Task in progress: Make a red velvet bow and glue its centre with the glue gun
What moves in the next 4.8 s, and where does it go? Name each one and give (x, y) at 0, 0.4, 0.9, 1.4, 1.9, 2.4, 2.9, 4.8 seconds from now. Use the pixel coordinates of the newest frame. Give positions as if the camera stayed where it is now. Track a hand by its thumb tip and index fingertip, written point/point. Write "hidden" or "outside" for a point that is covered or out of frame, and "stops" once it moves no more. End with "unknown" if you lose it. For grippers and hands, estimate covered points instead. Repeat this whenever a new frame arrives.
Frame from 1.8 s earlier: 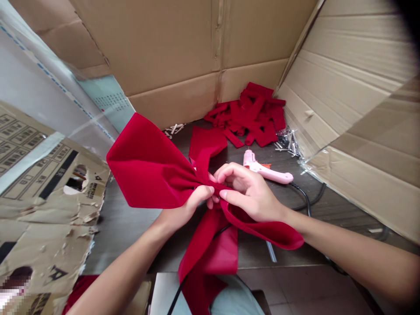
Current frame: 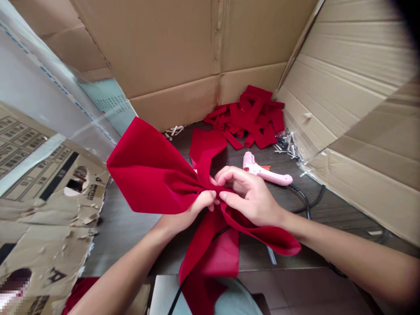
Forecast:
left hand: (214, 190)/(210, 208) (214, 190)/(210, 206) (214, 190)/(212, 205) (216, 191)/(211, 201) (222, 188)/(213, 203) (220, 189)/(219, 190) (216, 188)/(210, 204) (208, 188)/(209, 203)

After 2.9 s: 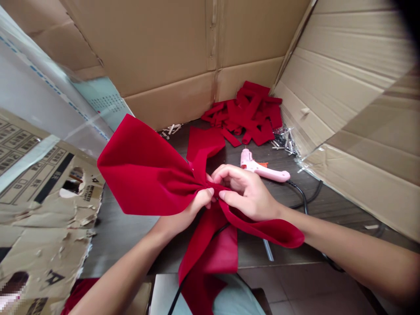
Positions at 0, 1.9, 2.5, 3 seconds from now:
left hand: (212, 187)/(207, 203) (205, 187)/(206, 202) (210, 188)/(206, 203) (208, 181)/(205, 176)
right hand: (218, 194)/(219, 188) (213, 194)/(217, 189) (214, 195)/(216, 189) (220, 186)/(214, 176)

